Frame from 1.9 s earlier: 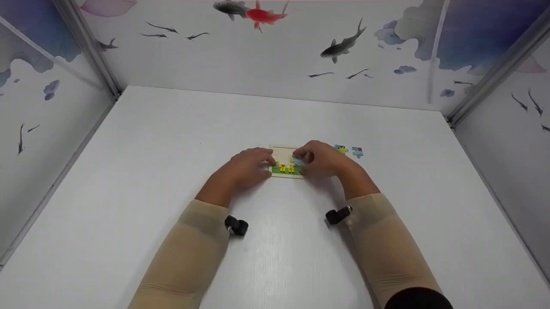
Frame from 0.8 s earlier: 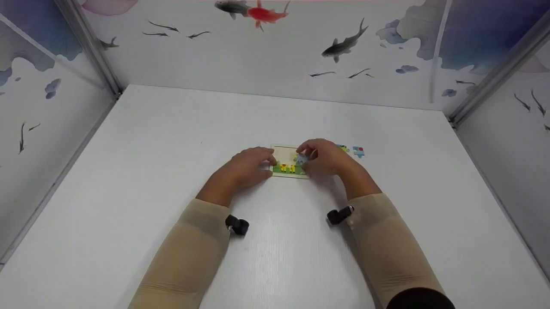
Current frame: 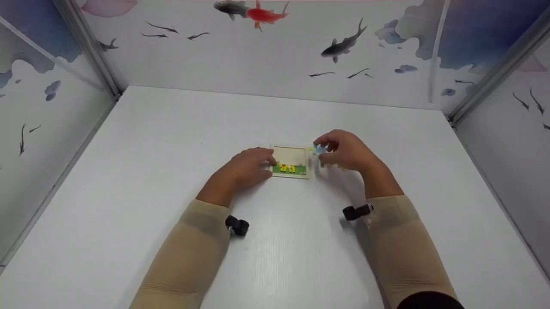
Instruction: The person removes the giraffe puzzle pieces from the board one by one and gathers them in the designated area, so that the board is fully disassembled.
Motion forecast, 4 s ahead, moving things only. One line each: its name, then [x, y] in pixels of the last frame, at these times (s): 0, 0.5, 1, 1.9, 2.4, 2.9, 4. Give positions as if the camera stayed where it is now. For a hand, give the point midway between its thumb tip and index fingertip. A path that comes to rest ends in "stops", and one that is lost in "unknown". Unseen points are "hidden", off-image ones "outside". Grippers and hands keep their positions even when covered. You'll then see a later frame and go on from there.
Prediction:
light blue puzzle piece: [319, 150] [356, 154] [360, 163] [359, 164] hidden hidden [360, 166]
right hand: [320, 154] [357, 156] [364, 163] [362, 163] [329, 159] [293, 159] [285, 168]

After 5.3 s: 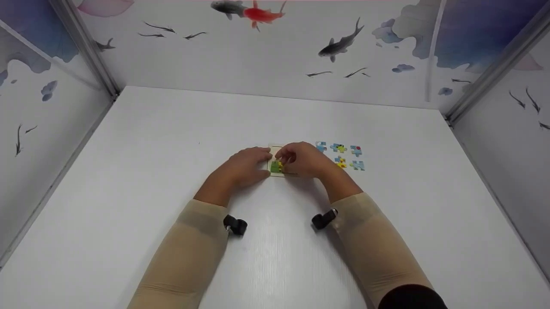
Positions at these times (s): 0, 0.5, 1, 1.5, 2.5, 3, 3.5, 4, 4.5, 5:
green puzzle piece with yellow and orange edge: [276, 167] [276, 167] [294, 163] [323, 170] [325, 177] stops
right hand: [285, 165] [285, 164] [301, 160] [330, 168] [332, 173] [309, 167] [294, 168] stops

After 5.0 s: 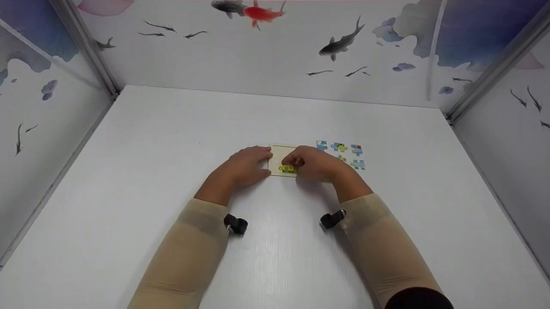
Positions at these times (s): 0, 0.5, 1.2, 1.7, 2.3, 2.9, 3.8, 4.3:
yellow and green giraffe legs puzzle piece: [288, 169] [288, 168] [287, 167] [288, 167] [326, 159] [342, 172] [342, 176] [342, 178]
right hand: [294, 170] [294, 171] [291, 171] [292, 169] [329, 162] [346, 176] [336, 173] [304, 163]

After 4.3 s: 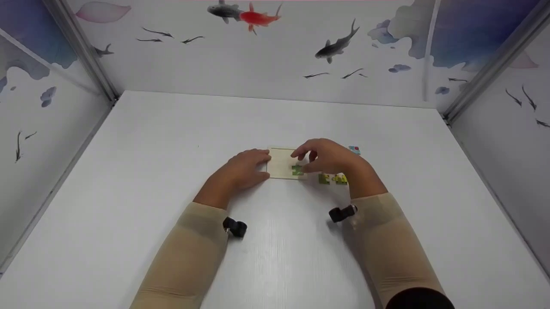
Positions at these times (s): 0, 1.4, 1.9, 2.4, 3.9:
green corner puzzle piece: [297, 170] [297, 170] [297, 170] [319, 164] [359, 180]
right hand: [302, 165] [301, 166] [302, 167] [323, 161] [364, 171]

